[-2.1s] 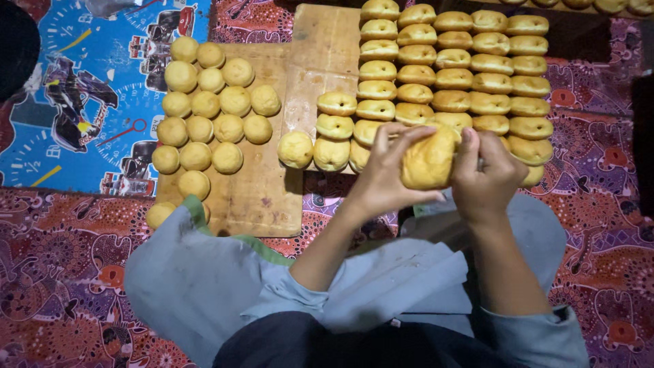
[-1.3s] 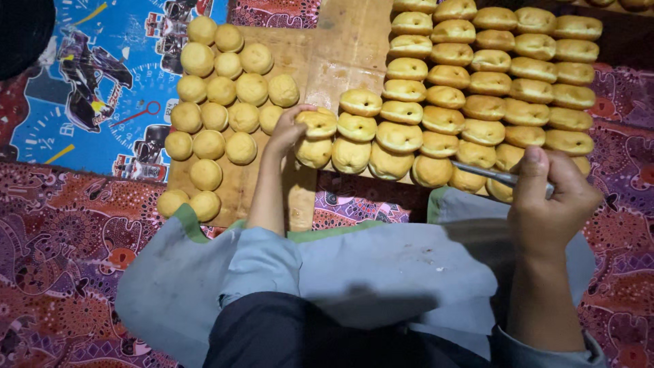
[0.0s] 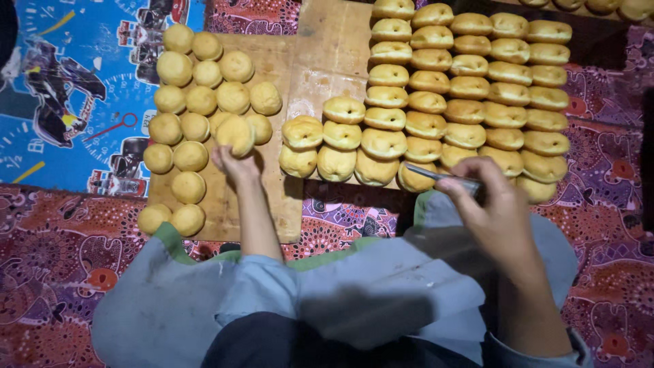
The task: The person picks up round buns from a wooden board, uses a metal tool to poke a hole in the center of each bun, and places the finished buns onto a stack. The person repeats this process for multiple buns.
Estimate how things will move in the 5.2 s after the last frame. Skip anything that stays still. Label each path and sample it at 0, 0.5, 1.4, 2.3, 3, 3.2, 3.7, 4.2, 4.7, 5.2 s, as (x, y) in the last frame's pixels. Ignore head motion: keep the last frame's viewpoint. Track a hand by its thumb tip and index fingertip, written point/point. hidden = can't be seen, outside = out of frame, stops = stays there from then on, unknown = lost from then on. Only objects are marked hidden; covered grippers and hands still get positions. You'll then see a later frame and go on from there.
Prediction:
metal poking tool: (439, 178) (434, 191) hidden hidden hidden hidden hidden (489, 201) (475, 194) (474, 193)
round golden bun: (235, 135) (371, 158) (440, 207) (441, 202) (447, 197) (435, 199) (453, 182) (296, 108) (305, 106) (307, 103)
round golden bun: (261, 129) (261, 129) (261, 129) (261, 129) (261, 129) (261, 129) (261, 129) (261, 129) (261, 129) (247, 118)
left hand: (227, 142)/(213, 138) (349, 147)/(351, 116) (442, 192)/(453, 165) (451, 189)/(451, 159) (452, 187)/(454, 161) (443, 182)/(446, 156) (477, 234)/(456, 156) (292, 127)/(296, 98) (292, 115)/(303, 94) (241, 114)/(240, 127)
right hand: (446, 181)/(459, 172) (444, 197)/(456, 194) (475, 199)/(479, 216) (497, 193)/(489, 201) (504, 173)/(496, 194) (470, 181)/(474, 201) (503, 162)/(501, 184) (523, 176)/(516, 192) (501, 167)/(498, 185) (505, 170)/(498, 184)

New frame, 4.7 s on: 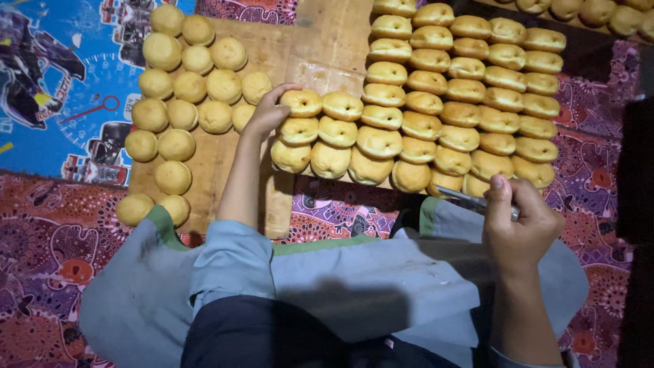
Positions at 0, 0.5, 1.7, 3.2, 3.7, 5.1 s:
metal poking tool: (472, 201) (471, 201) (491, 206) (498, 236) (503, 244) (493, 222)
round golden bun: (243, 118) (240, 109) (437, 178) (466, 230) (463, 231) (475, 220)
left hand: (289, 111)/(300, 89) (234, 106)/(232, 119) (400, 145)/(405, 112) (476, 208)/(478, 187) (469, 213)/(474, 186) (473, 251)/(485, 187)
right hand: (500, 177)/(494, 193) (504, 180)/(495, 193) (513, 207)/(510, 205) (490, 210)/(491, 227) (495, 214)/(489, 223) (516, 201)/(513, 209)

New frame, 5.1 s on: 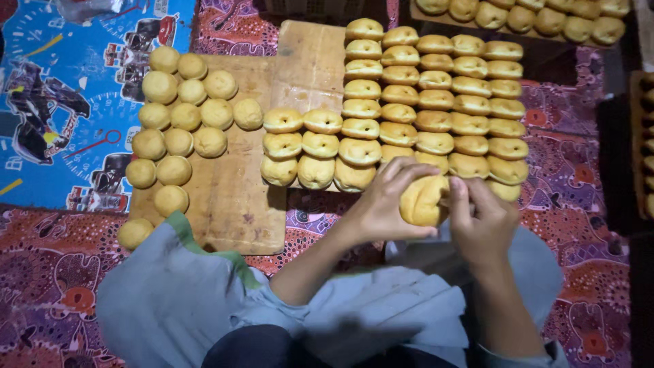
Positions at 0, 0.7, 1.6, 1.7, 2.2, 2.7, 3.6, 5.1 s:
metal poking tool: (446, 203) (469, 193) (430, 194) (422, 191) (393, 183) (348, 149) hidden hidden
round golden bun: (425, 200) (326, 98) (315, 104) stops
round golden bun: (211, 141) (211, 141) (211, 141) (211, 141) (189, 134) (238, 116) (329, 156) (342, 170)
left hand: (431, 232)/(432, 171) (318, 100)/(338, 89) (187, 110)/(187, 122) (196, 138)/(185, 149) (191, 127)/(180, 133) (215, 118)/(222, 108) (323, 140)/(317, 117) (338, 152)/(336, 128)
right hand: (461, 182)/(462, 190) (481, 191)/(484, 187) (441, 202)/(446, 185) (431, 201)/(436, 182) (404, 191)/(403, 172) (356, 156)/(353, 143) (347, 155)/(355, 162) (354, 149)/(362, 159)

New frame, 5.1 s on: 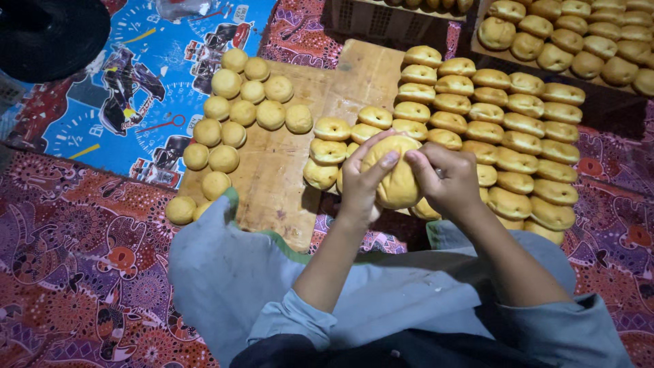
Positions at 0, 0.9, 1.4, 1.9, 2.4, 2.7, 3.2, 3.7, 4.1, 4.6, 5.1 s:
metal poking tool: hidden hidden (522, 150) (504, 146) (433, 138) (412, 140) (384, 150) (400, 166) (405, 164) (412, 163) hidden
round golden bun: (394, 172) (423, 154) (371, 96) stops
round golden bun: (203, 212) (203, 212) (203, 212) (203, 212) (203, 212) (205, 214) (284, 104) (352, 150) (381, 169) (383, 158) (388, 177)
left hand: (393, 155)/(394, 134) (417, 192)/(410, 137) (356, 99)/(364, 89) (320, 84)/(316, 64) (216, 200)/(201, 204) (204, 211)/(181, 224) (277, 107)/(265, 93) (333, 136)/(343, 117) (380, 152)/(387, 135) (373, 140)/(380, 126) (388, 151)/(395, 138)
right hand: (409, 154)/(414, 165) (452, 131)/(457, 144) (549, 130)/(542, 139) (523, 125)/(520, 137) (440, 117)/(446, 132) (418, 120)/(425, 133) (385, 154)/(389, 145) (405, 167)/(414, 169) (401, 161)/(416, 173) (421, 151)/(429, 167) (404, 156)/(412, 171)

